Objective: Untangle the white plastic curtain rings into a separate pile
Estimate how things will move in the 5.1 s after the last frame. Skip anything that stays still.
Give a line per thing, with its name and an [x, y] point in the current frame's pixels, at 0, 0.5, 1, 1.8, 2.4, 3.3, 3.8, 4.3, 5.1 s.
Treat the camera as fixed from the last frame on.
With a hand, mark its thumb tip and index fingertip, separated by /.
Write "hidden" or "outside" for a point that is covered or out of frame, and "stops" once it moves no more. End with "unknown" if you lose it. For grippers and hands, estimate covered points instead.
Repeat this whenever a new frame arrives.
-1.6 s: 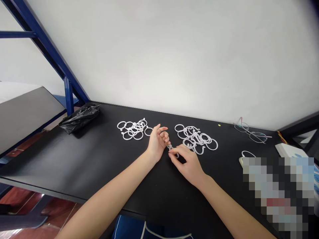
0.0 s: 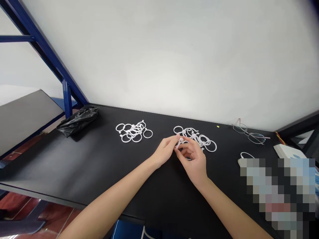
white plastic curtain ring: [179, 143] [181, 144] [179, 145] [175, 144] [175, 146] [170, 149] [151, 130] stops
white plastic curtain ring: [178, 130] [178, 130] [178, 130] [178, 130] [178, 130] [178, 130] [178, 130] [178, 130] [174, 139]
left hand: [181, 136]/[183, 145] [182, 137]/[188, 143] [182, 144]/[183, 141] [171, 132]/[176, 144] [173, 135]/[174, 149] [168, 135]/[170, 152] [140, 119]/[158, 132] [142, 124]/[154, 129] [148, 120]/[155, 128]
right hand: [177, 149]/[181, 138] [180, 149]/[183, 144] [184, 149]/[184, 143] [179, 152]/[180, 156] [181, 152]/[180, 158] [176, 157]/[176, 165] [179, 147]/[178, 149] [173, 152]/[174, 147] [177, 151]/[175, 148]

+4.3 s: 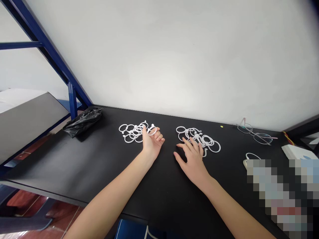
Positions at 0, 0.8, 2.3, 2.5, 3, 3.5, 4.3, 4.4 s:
white plastic curtain ring: hidden [180, 148] [184, 140] [185, 137] [182, 144] stops
white plastic curtain ring: [181, 130] [176, 139] [179, 141] stops
left hand: [144, 125]/[156, 129] [150, 120]/[157, 128] [165, 130]/[167, 131] [173, 133]/[174, 134] [182, 135]/[185, 141] [188, 141]/[189, 146] [188, 143]/[190, 146] [186, 142]/[188, 143]
right hand: [176, 152]/[177, 147] [180, 152]/[177, 148] [186, 148]/[186, 147] [187, 147]/[185, 146] [187, 147]/[183, 147] [185, 147]/[185, 143] [188, 145]/[189, 139] [188, 145]/[189, 140]

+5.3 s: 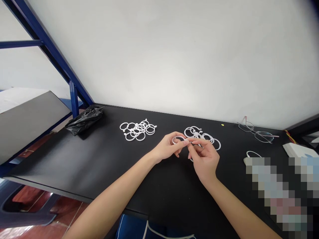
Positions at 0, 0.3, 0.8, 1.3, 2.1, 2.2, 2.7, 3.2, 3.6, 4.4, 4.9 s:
white plastic curtain ring: [178, 140] [181, 143] [179, 144] [175, 146] [175, 147] [174, 147] [175, 148] [168, 133] [166, 128] [156, 130] [157, 133]
white plastic curtain ring: [180, 139] [180, 139] [180, 139] [180, 139] [180, 139] [180, 139] [180, 139] [180, 139] [180, 139] [171, 153] [173, 151]
left hand: [189, 141]/[188, 140] [185, 133]/[185, 144] [180, 134]/[181, 145] [174, 128]/[178, 147] [177, 129]/[178, 148] [177, 129]/[178, 148] [177, 128]/[180, 149] [168, 122]/[174, 133] [171, 123]/[171, 129] [153, 126]/[162, 128] [161, 126]/[170, 128]
right hand: [188, 143]/[193, 145] [185, 145]/[185, 147] [184, 149]/[184, 158] [180, 151]/[181, 160] [180, 152]/[179, 162] [180, 152]/[179, 162] [181, 152]/[179, 161] [179, 147]/[177, 146] [176, 149]/[175, 144] [170, 159]/[170, 155] [172, 156]/[170, 157]

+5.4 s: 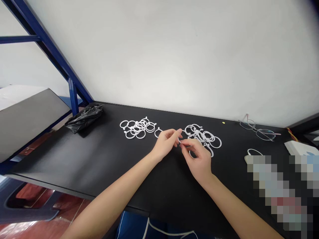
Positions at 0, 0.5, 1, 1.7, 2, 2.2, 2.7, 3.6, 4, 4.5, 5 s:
white plastic curtain ring: [179, 139] [177, 137] [177, 137] [175, 139] [176, 142] [176, 144] [176, 146] [175, 146] [176, 145] [179, 141] [167, 129]
left hand: [182, 129]/[181, 139] [178, 126]/[176, 142] [177, 126]/[180, 139] [173, 126]/[179, 141] [172, 125]/[179, 144] [173, 125]/[180, 146] [175, 125]/[180, 147] [175, 126]/[179, 147] [176, 128]/[180, 147] [192, 144]/[185, 142] [167, 119]/[176, 130]
right hand: [184, 145]/[181, 144] [186, 144]/[188, 141] [185, 144]/[184, 141] [183, 146]/[181, 144] [183, 148]/[183, 156] [182, 150]/[183, 159] [181, 152]/[183, 161] [182, 151]/[184, 161] [183, 150]/[184, 160] [191, 144]/[190, 154] [190, 141]/[188, 149]

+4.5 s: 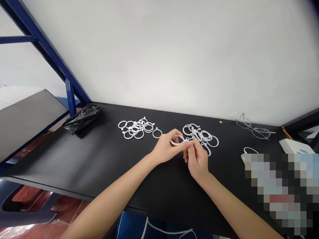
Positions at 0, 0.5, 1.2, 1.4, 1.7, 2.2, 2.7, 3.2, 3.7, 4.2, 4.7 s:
white plastic curtain ring: [177, 140] [165, 129] [147, 141] [142, 145] stops
white plastic curtain ring: hidden hidden [187, 140] [187, 140] [187, 141] [184, 141] [182, 141] [181, 138] [181, 139] [178, 143] [181, 143]
left hand: [190, 143]/[183, 142] [165, 119]/[174, 129] [156, 122]/[167, 123] [155, 123]/[165, 123] [160, 122]/[169, 124] [178, 133]/[179, 137] [172, 130]/[162, 139] [182, 138]/[178, 137] [183, 140]/[179, 139] [184, 138]/[179, 140] [185, 142]/[187, 139]
right hand: [189, 143]/[188, 154] [188, 140]/[186, 148] [190, 147]/[183, 145] [191, 147]/[182, 145] [188, 145]/[181, 145] [187, 146]/[180, 145] [183, 146]/[179, 146] [183, 143]/[180, 146] [180, 144]/[182, 138] [182, 142]/[182, 145] [186, 141]/[184, 141]

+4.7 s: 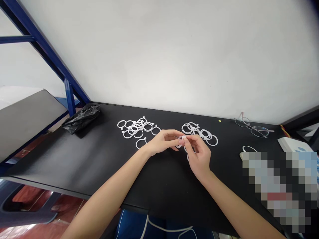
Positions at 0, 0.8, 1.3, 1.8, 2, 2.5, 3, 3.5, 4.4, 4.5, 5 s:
white plastic curtain ring: [180, 141] [183, 140] [181, 140] [182, 142] [182, 142] [182, 142] [182, 144] [179, 140] [162, 127] [157, 125] [149, 127]
white plastic curtain ring: hidden hidden hidden hidden hidden hidden hidden [187, 129] [185, 134] [184, 135] [182, 136]
left hand: [184, 141]/[187, 138] [185, 149]/[187, 140] [186, 148]/[187, 141] [185, 149]/[187, 142] [186, 149]/[187, 141] [185, 150]/[187, 142] [186, 150]/[188, 143] [183, 147]/[184, 138] [163, 123]/[165, 123] [161, 123]/[162, 121] [151, 123]/[160, 121]

